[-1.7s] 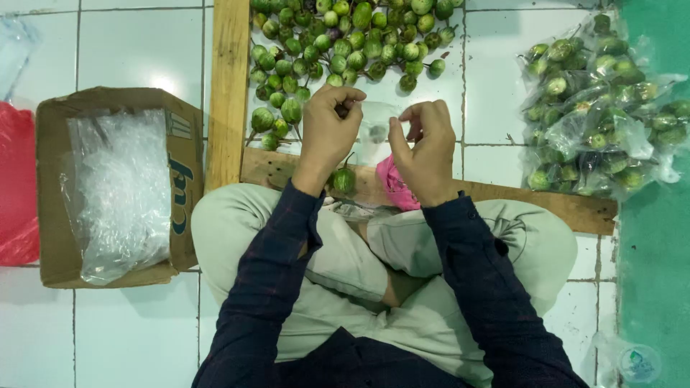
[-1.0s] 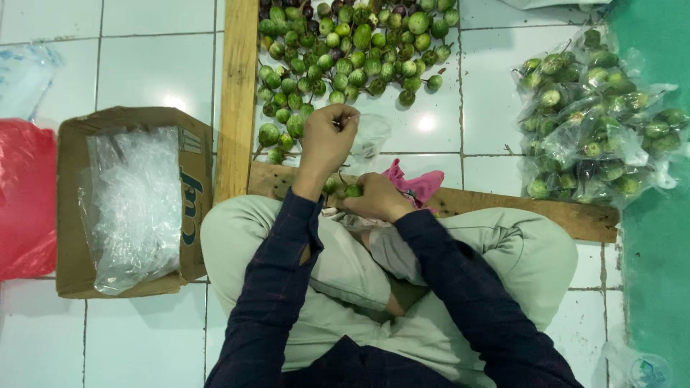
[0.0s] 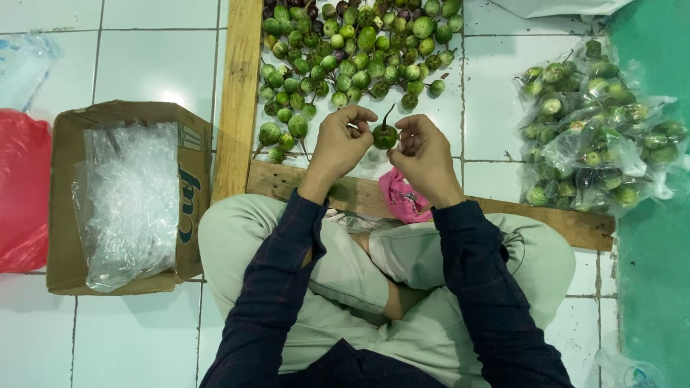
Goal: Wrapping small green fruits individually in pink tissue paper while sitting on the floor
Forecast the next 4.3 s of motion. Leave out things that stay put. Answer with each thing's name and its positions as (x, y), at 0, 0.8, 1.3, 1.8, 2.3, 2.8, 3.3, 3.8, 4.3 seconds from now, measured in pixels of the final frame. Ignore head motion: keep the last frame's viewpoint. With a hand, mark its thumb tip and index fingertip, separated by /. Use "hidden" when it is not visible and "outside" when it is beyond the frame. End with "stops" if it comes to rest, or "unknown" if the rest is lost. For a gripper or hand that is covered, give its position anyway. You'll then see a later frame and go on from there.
small clear plastic bag: (376, 151) (377, 143) (368, 148) (368, 140) (371, 150) (380, 142) (383, 136) (385, 142) (380, 138)
round green fruit with long stem: (385, 136) (376, 146) (369, 148) (371, 148) (371, 152) hidden hidden hidden hidden
small dark green fruit: (335, 191) hidden hidden (344, 176) (382, 128) (382, 140) (385, 131) (386, 134) (387, 136)
left hand: (366, 137)/(376, 122) (376, 121)/(362, 104) (355, 120)/(367, 114) (357, 114)/(361, 115) (368, 120)/(374, 118) (380, 124)/(386, 121) (373, 134)/(383, 117) (379, 135)/(390, 120) (366, 141)/(372, 123)
right hand: (392, 156)/(398, 128) (392, 136)/(395, 125) (331, 203)/(329, 193) (337, 190)/(335, 170) (380, 137)/(382, 117) (388, 137)/(391, 115) (396, 129)/(394, 125) (387, 137)/(390, 132) (401, 136)/(396, 109)

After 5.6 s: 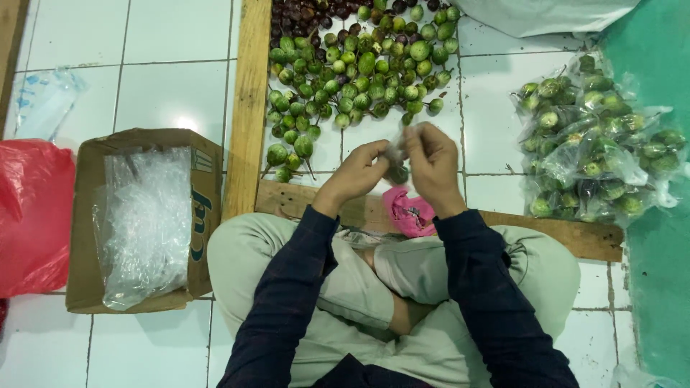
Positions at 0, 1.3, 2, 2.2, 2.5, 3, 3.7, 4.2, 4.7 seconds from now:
small clear plastic bag: (396, 164) (421, 194) (467, 154) (497, 117) (545, 88) (586, 91) (599, 78) stops
pink cloth: (409, 212) (409, 212) (409, 212) (409, 212) (409, 212) (409, 212) (409, 212) (389, 215) (394, 191)
left hand: (392, 167)/(409, 168) (420, 185)/(437, 179) (477, 131)/(482, 124) (514, 122)/(481, 108) (535, 95)/(518, 78) (594, 102)/(589, 83) (530, 101)/(531, 84) (320, 205)/(313, 191) (356, 214)/(351, 199)
right hand: (408, 130)/(400, 144) (431, 175)/(423, 172) (473, 138)/(469, 131) (514, 100)/(513, 95) (581, 78)/(601, 72) (612, 97)/(613, 105) (500, 135)/(509, 123) (402, 205)/(417, 190) (386, 202)/(397, 195)

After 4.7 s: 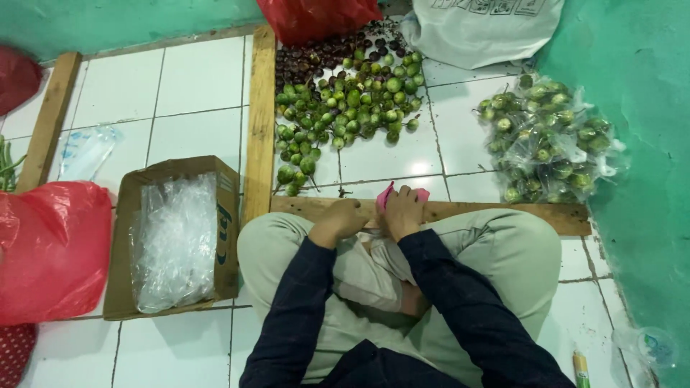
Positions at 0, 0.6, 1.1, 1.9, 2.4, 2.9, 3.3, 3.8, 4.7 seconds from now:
pink cloth: (395, 196) (374, 168) (371, 175) (376, 174) (382, 178) (390, 143) (384, 157) (384, 163) (394, 158)
small pale green fruit: hidden hidden hidden hidden hidden hidden (373, 160) (379, 161) (388, 160)
left hand: (364, 216)/(358, 206) (369, 174)/(369, 173) (342, 170)/(343, 165) (350, 169)/(352, 174) (317, 151)/(312, 155) (371, 150)/(373, 151) (372, 161)/(373, 160) (379, 164)/(380, 158) (383, 164)/(382, 167)
right hand: (388, 205)/(398, 199) (385, 163)/(374, 162) (391, 144)/(381, 144) (388, 162)/(383, 160) (379, 177)/(381, 173) (390, 140)/(394, 133) (386, 149)/(382, 156) (384, 151)/(383, 161) (405, 140)/(396, 162)

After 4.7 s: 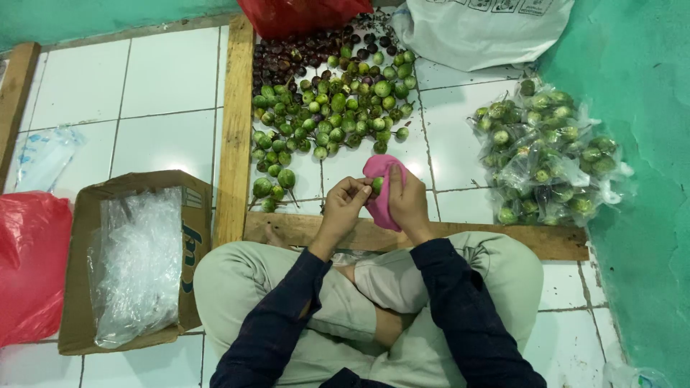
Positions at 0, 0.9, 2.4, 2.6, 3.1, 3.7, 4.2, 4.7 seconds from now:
pink cloth: (382, 188) (371, 184) (383, 185) (378, 188) (373, 209) (382, 178) (380, 194) (390, 193)
small pale green fruit: (376, 185) (363, 186) (365, 178) (366, 179) (348, 172) (374, 185) (367, 189) (374, 179)
left hand: (372, 188)/(370, 190) (359, 183)/(360, 183) (361, 179)/(362, 163) (363, 182)/(361, 171) (343, 174)/(349, 163) (381, 195)/(380, 178) (375, 198)/(375, 178) (367, 182)/(370, 172)
right hand: (395, 166)/(386, 188) (368, 180)/(368, 186) (386, 171)/(379, 186) (371, 179)/(374, 193) (366, 193)/(367, 204) (379, 173)/(381, 186) (371, 183)/(378, 189) (395, 167)/(392, 189)

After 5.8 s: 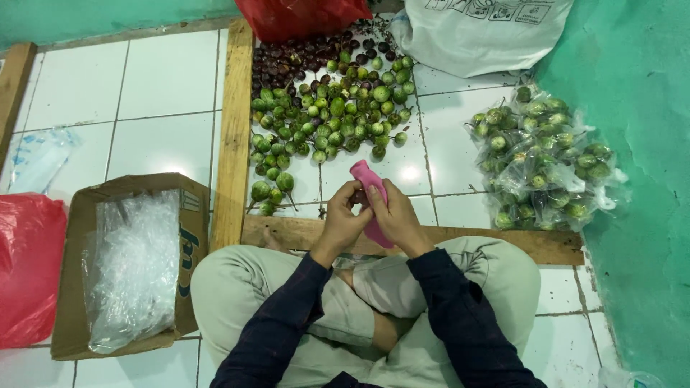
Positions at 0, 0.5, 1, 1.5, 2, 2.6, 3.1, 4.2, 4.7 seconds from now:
pink cloth: (371, 196) (379, 195) (374, 188) (383, 194) (383, 205) (370, 193) (369, 195) (374, 216) (372, 209)
small pale green fruit: (361, 195) hidden hidden hidden (377, 194) hidden hidden (352, 186) (359, 190)
left hand: (378, 204)/(372, 188) (377, 197)/(369, 184) (377, 195)/(368, 175) (381, 196)/(375, 181) (382, 200)/(377, 181) (359, 187)/(366, 183) (354, 183)/(361, 192) (358, 192)/(349, 180) (363, 188)/(358, 183)
right hand: (369, 187)/(370, 196) (388, 178)/(381, 196) (375, 184)/(372, 177) (385, 174)/(378, 189) (389, 173)/(383, 198) (369, 189)/(366, 177) (360, 193)/(362, 181) (359, 196)/(361, 207) (366, 197)/(366, 199)

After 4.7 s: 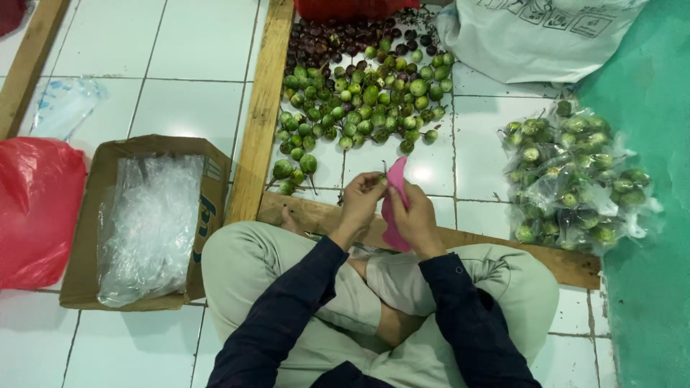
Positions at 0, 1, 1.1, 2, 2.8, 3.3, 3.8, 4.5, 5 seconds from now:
pink cloth: (396, 203) (392, 222) (396, 224) (385, 239) (391, 269) (424, 264) (413, 200) (386, 194) (405, 218)
small pale green fruit: (383, 182) (376, 187) (383, 192) hidden (389, 245) hidden hidden hidden (375, 201)
left hand: (388, 181)/(383, 175) (379, 187)/(374, 184) (385, 190)/(382, 190) (386, 220)/(389, 209) (388, 258)/(385, 235) (412, 246)/(419, 208) (402, 169)/(405, 147) (374, 185)/(375, 183) (383, 206)/(378, 190)
right hand: (392, 190)/(390, 192) (393, 203)/(392, 200) (398, 202)/(406, 191) (379, 235)/(390, 215) (402, 246)/(397, 241) (422, 239)/(417, 222) (407, 187)/(410, 161) (382, 188)/(387, 186) (394, 198)/(416, 182)

